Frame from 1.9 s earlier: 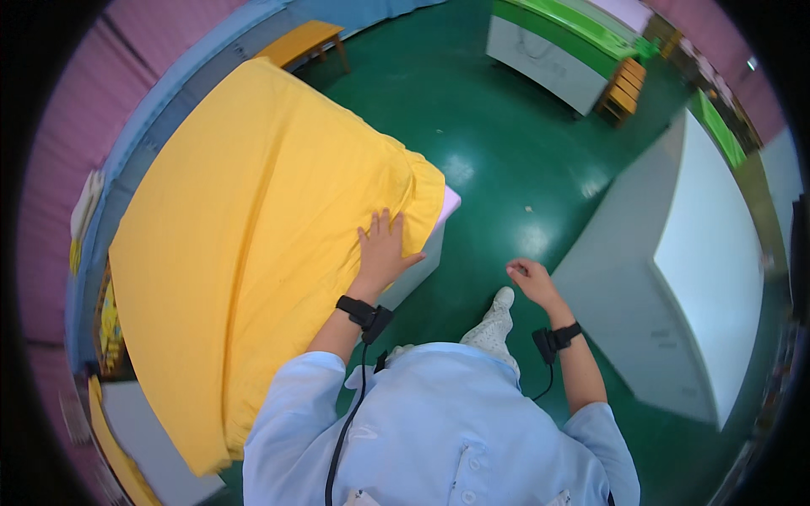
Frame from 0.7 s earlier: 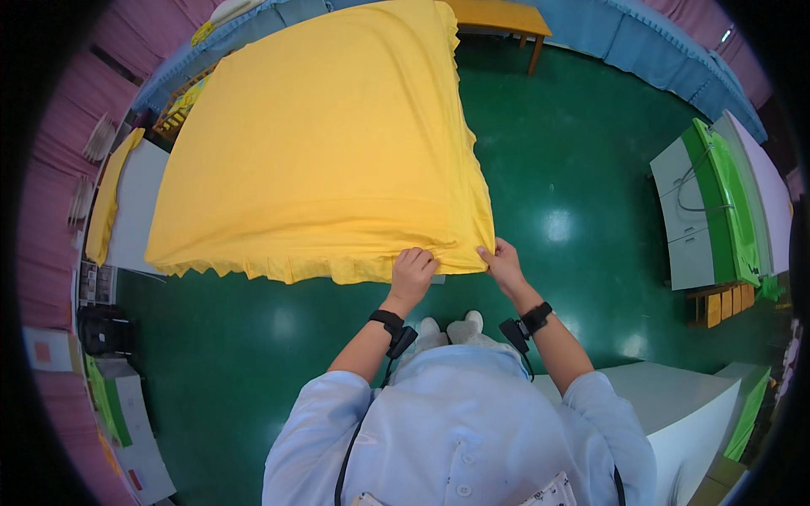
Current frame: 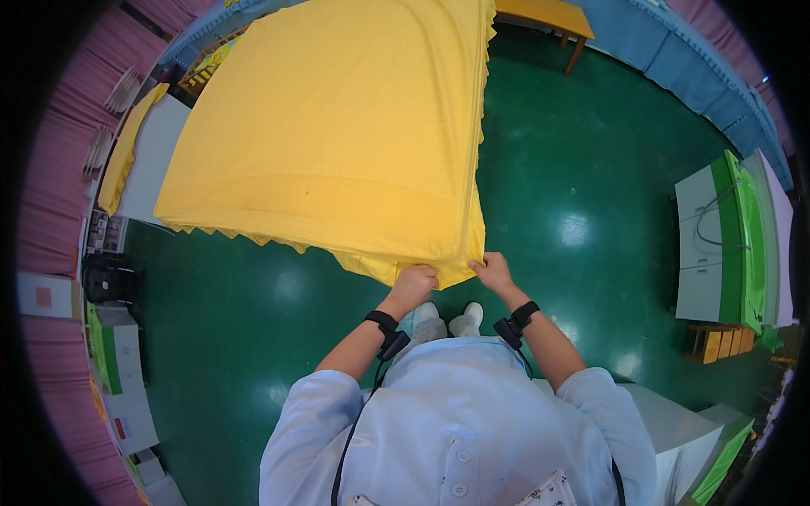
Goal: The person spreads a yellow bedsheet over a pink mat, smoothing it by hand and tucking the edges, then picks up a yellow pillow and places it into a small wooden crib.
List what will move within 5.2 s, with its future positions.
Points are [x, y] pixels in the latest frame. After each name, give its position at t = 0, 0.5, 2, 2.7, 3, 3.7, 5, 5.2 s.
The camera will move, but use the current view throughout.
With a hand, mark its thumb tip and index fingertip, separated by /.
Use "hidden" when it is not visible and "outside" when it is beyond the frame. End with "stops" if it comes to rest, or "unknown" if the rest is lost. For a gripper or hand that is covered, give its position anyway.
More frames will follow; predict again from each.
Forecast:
yellow ruffled bedsheet: [344, 139] [336, 131] [403, 65] [429, 18] [440, 7] [418, 21] [395, 30] [379, 34]
left hand: [430, 287]/[435, 287] [351, 239]/[357, 251] [472, 152]/[444, 119] [482, 47]/[464, 28] [479, 21]/[471, 18] [472, 13]/[472, 12] [465, 2]/[464, 5] [431, 5]/[418, 5]
right hand: [470, 263]/[474, 264] [474, 208]/[487, 198] [610, 227]/[608, 223] [635, 126]/[634, 128] [604, 52]/[604, 55] [468, 7]/[470, 12] [471, 20]/[462, 25] outside

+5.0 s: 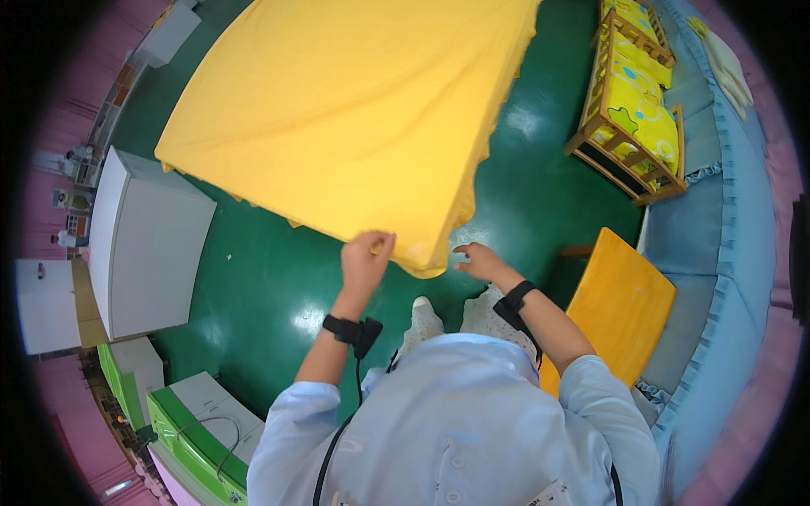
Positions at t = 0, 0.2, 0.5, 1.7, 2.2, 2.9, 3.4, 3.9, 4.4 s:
yellow ruffled bedsheet: [354, 114] [356, 95] [367, 72] outside outside outside outside stops
left hand: [391, 236]/[388, 232] [435, 179]/[417, 150] [463, 134]/[451, 106] outside outside outside outside outside outside
right hand: [459, 267]/[459, 251] [555, 238]/[555, 222] [608, 227]/[608, 221] outside outside outside/[548, 2] outside outside outside

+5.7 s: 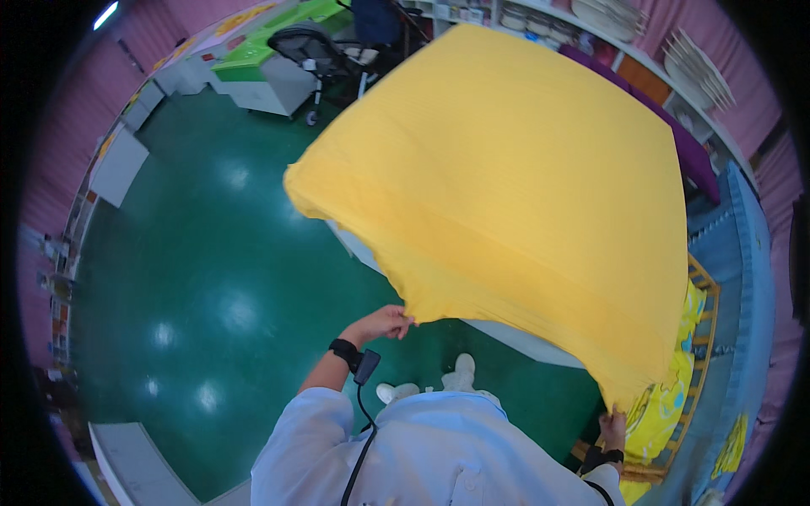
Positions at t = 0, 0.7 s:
yellow ruffled bedsheet: [513, 196] [405, 130]
left hand: [411, 324]/[411, 329] [207, 267]/[201, 254]
right hand: [616, 414]/[620, 410] [389, 220]/[394, 187]

